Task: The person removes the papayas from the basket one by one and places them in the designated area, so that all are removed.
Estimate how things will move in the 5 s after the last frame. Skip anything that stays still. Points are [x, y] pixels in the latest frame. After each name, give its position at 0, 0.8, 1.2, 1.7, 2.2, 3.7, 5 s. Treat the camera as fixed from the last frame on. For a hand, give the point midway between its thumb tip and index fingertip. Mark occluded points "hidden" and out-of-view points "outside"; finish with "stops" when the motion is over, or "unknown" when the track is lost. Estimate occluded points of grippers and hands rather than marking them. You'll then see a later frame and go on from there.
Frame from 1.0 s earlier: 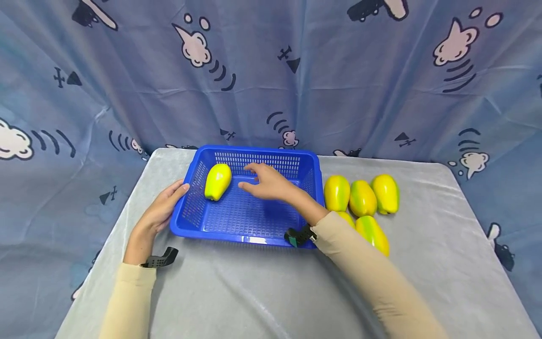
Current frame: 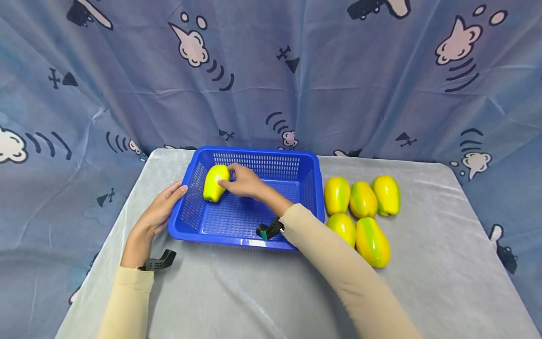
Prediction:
yellow-green papaya: [216, 183] [219, 183] [219, 185] [224, 183] [230, 182] [274, 188] [310, 202]
right hand: [233, 176] [227, 176] [227, 177] [231, 173] [239, 174] [284, 180] [324, 195]

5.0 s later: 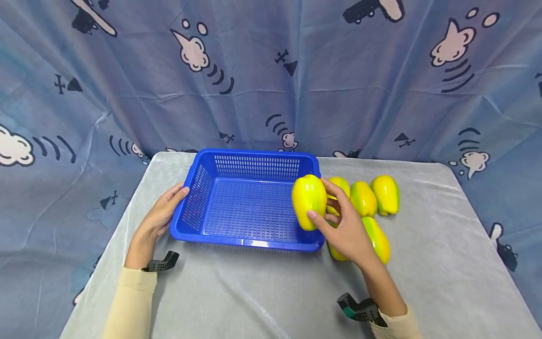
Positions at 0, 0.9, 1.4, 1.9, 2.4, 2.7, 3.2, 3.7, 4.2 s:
yellow-green papaya: [309, 202] [351, 201] [375, 207] [392, 220] [404, 228] [408, 234] [405, 237] [399, 240] [399, 240]
right hand: [323, 194] [364, 195] [390, 201] [409, 214] [419, 221] [421, 226] [418, 230] stops

